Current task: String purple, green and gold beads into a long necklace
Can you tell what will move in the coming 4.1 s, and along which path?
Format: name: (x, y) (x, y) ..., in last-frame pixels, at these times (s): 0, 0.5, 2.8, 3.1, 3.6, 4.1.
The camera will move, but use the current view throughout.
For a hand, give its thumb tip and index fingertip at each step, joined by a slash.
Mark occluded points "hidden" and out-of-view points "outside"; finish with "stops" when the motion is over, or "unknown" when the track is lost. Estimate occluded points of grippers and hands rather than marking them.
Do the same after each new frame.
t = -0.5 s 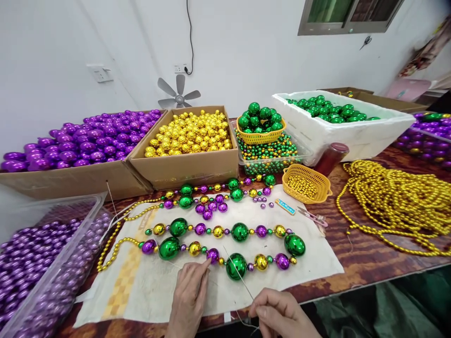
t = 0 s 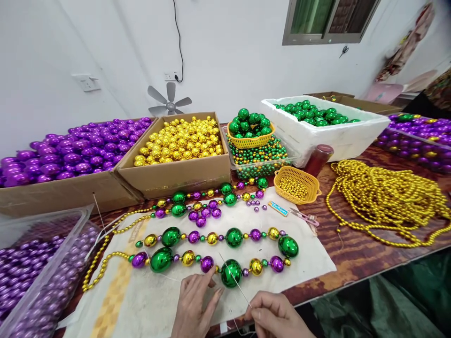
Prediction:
purple, green and gold bead necklace: (231, 273) (231, 272) (226, 275) (214, 295) (209, 295) (200, 299)
long beading needle: (236, 282) (236, 280) hidden (224, 184) (249, 160) (270, 126)
left hand: (218, 293)/(216, 266) (223, 290)/(216, 275) (167, 323)/(164, 336) (96, 305)/(104, 301) (97, 241)/(105, 243) (115, 225)/(121, 227)
right hand: (251, 308)/(246, 320) (252, 306)/(247, 319) (228, 263)/(223, 265) (232, 217)/(227, 215) (255, 183)/(250, 180) (273, 153)/(268, 149)

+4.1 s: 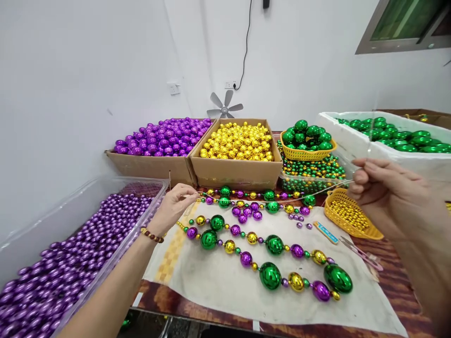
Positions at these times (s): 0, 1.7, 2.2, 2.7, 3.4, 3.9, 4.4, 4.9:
purple, green and gold bead necklace: (271, 276) (272, 270) hidden hidden (270, 278) (235, 256) (232, 253) (222, 252)
right hand: (366, 166)/(359, 161) (391, 249)/(387, 254) (360, 246)/(365, 249) (356, 265)/(351, 268) (261, 212)/(256, 218) (216, 231)/(218, 235) (179, 205)/(174, 201) (158, 188)/(160, 194)

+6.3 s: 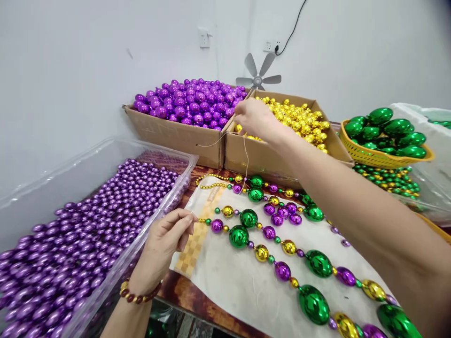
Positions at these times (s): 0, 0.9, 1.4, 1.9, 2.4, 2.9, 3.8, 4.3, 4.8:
purple, green and gold bead necklace: (283, 271) (267, 268) (280, 274) (282, 276) (270, 277) (268, 274) (268, 273) (258, 270) (276, 268)
left hand: (193, 217)/(197, 220) (169, 192)/(179, 195) (185, 208)/(192, 207) (186, 212)/(192, 209) (176, 212)/(184, 208) (178, 211)/(184, 207) (188, 210)/(195, 208) (189, 211)/(196, 212) (190, 221)/(195, 222)
right hand: (223, 128)/(223, 128) (179, 138)/(180, 144) (246, 203)/(248, 207) (264, 239)/(267, 239) (230, 206)/(228, 210) (212, 168)/(211, 168) (196, 199)/(199, 203) (175, 116)/(184, 128) unknown

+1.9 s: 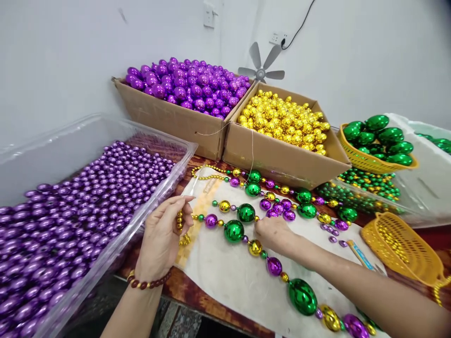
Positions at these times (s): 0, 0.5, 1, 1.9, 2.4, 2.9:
purple, green and gold bead necklace: (278, 269) (274, 271) (271, 268) (272, 267) (270, 265) (277, 262)
left hand: (184, 202)/(191, 199) (174, 201)/(182, 198) (176, 200)/(182, 197) (187, 200)/(194, 199) (190, 201)/(198, 202) (188, 212)/(193, 213)
right hand: (259, 233)/(261, 234) (233, 198)/(231, 203) (216, 157)/(214, 157) (198, 188)/(201, 193) (186, 90)/(198, 105) unknown

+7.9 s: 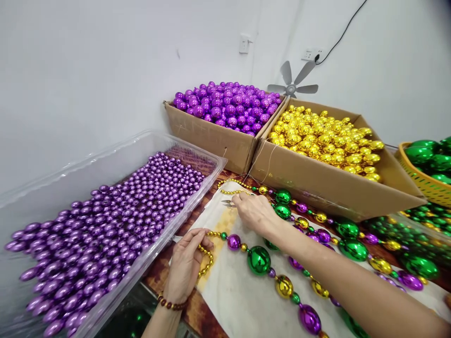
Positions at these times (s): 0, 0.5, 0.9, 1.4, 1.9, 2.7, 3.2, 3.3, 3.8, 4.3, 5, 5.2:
purple, green and gold bead necklace: (284, 286) (284, 286) (299, 296) (310, 304) (320, 313) (306, 296) (322, 310) outside hidden hidden outside outside
pink thread snips: (231, 204) (229, 207) (265, 195) outside outside outside outside outside outside outside hidden hidden
right hand: (243, 206)/(238, 206) (241, 209)/(236, 208) (272, 204)/(269, 193) outside (430, 296)/(423, 297) (259, 207)/(259, 205) (277, 200)/(274, 198) (313, 196)/(306, 198) unknown

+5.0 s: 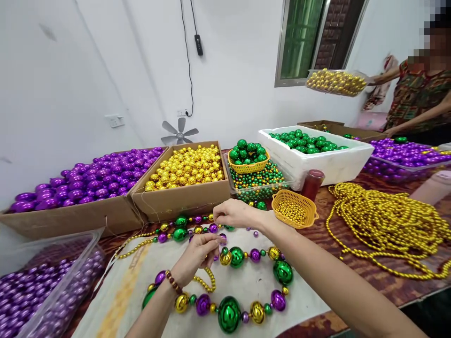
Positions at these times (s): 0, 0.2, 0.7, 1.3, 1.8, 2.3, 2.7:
left hand: (223, 239)/(227, 243) (222, 239)/(221, 249) (217, 234)/(216, 245) (215, 236)/(214, 242) (219, 239)/(220, 246) (219, 240)/(217, 249) (222, 243)/(222, 248)
right hand: (220, 221)/(218, 224) (211, 221)/(211, 223) (224, 238)/(223, 240) (219, 249)/(219, 253) (222, 248)/(217, 251) (223, 252)/(223, 256) (223, 245)/(218, 249)

